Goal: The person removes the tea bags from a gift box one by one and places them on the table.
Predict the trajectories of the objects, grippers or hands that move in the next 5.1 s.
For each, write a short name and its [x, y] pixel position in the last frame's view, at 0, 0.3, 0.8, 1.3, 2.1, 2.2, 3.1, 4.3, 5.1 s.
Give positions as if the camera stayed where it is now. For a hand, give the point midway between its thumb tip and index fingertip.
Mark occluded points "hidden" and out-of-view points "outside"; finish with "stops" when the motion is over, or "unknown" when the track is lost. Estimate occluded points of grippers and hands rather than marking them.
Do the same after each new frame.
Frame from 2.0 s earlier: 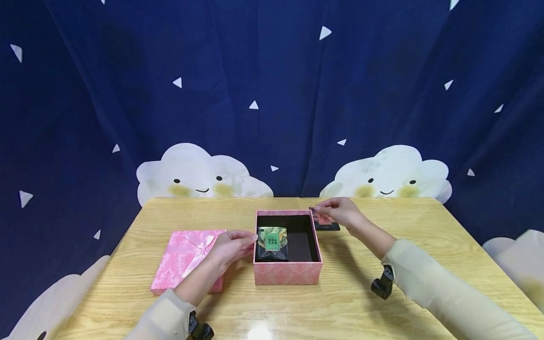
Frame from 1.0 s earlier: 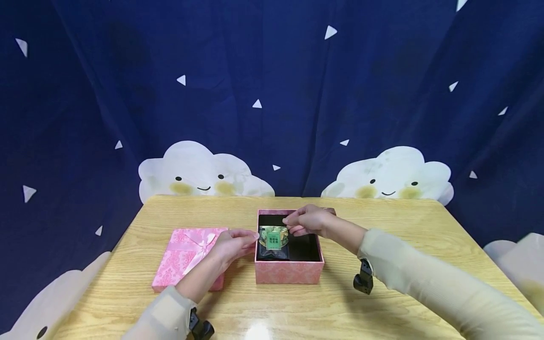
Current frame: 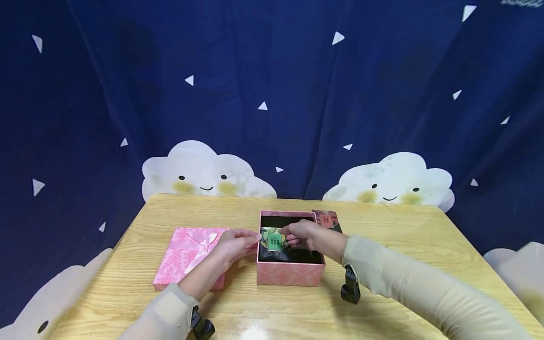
green tea bag: [275, 243] [275, 243] [274, 243] [271, 241] [271, 235] [273, 233] [293, 227] [319, 216] [339, 212]
right hand: [284, 233] [286, 233] [283, 231] [278, 232] [277, 236] [278, 234] [300, 224] [327, 217] [347, 211]

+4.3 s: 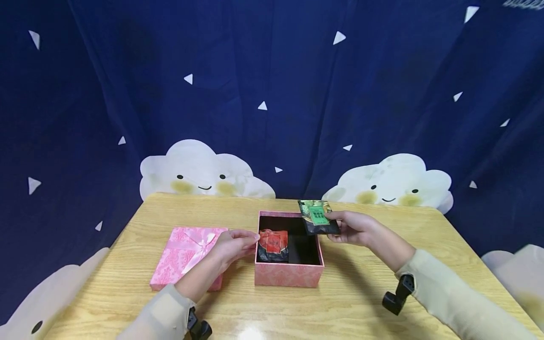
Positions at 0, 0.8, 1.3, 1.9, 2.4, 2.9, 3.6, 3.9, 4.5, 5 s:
green tea bag: [319, 217] [339, 210] [348, 209] [354, 209] [357, 217] [353, 218] [352, 218] [351, 220] [356, 223] [356, 223]
right hand: [326, 217] [346, 212] [353, 207] [359, 210] [363, 214] [363, 218] [362, 226] [363, 225] [357, 214] [345, 208]

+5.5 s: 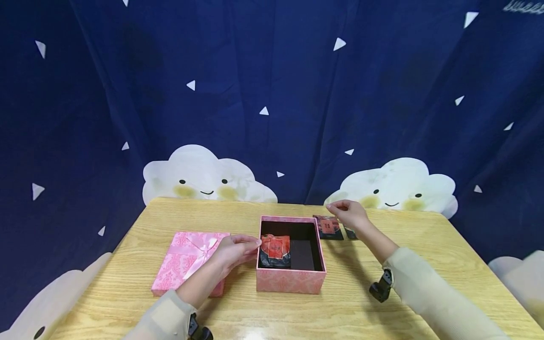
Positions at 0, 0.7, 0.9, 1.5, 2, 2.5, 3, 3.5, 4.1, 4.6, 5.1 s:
right hand: [331, 207] [312, 208] [305, 212] [291, 224] [288, 232] [285, 238] [289, 229] [288, 234] [288, 233] [277, 227] [270, 233]

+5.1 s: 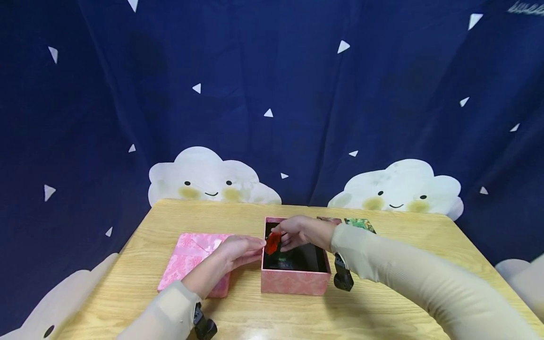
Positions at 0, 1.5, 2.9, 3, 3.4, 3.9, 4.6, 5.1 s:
bright red tea bag: [273, 245] [291, 233] [335, 223] [337, 224] [345, 229] [343, 246] [341, 254] [339, 254]
right hand: [274, 234] [298, 227] [341, 219] [343, 221] [350, 226] [346, 240] [347, 252] [348, 255]

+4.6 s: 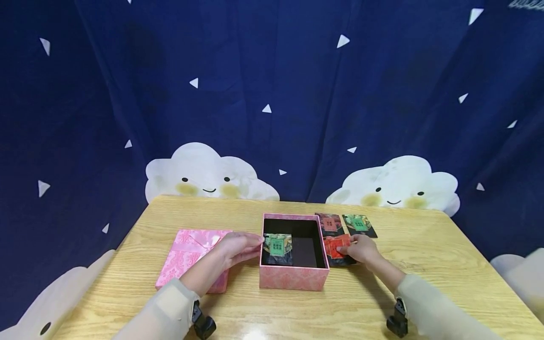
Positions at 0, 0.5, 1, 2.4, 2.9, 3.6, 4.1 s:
right hand: [345, 249] [346, 252] [344, 253] [342, 239] [328, 222] [294, 222] [287, 231]

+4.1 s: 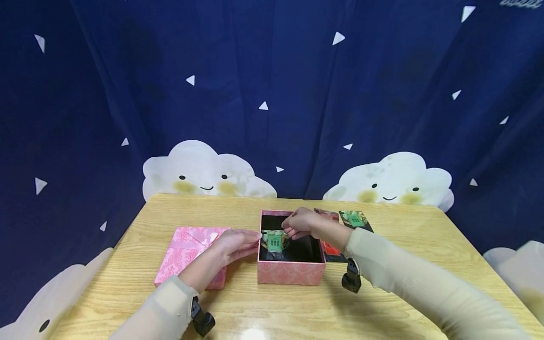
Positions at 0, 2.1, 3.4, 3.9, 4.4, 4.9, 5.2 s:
green tea bag: [275, 244] hidden [281, 230] [285, 225] [290, 222] [296, 219] [299, 218]

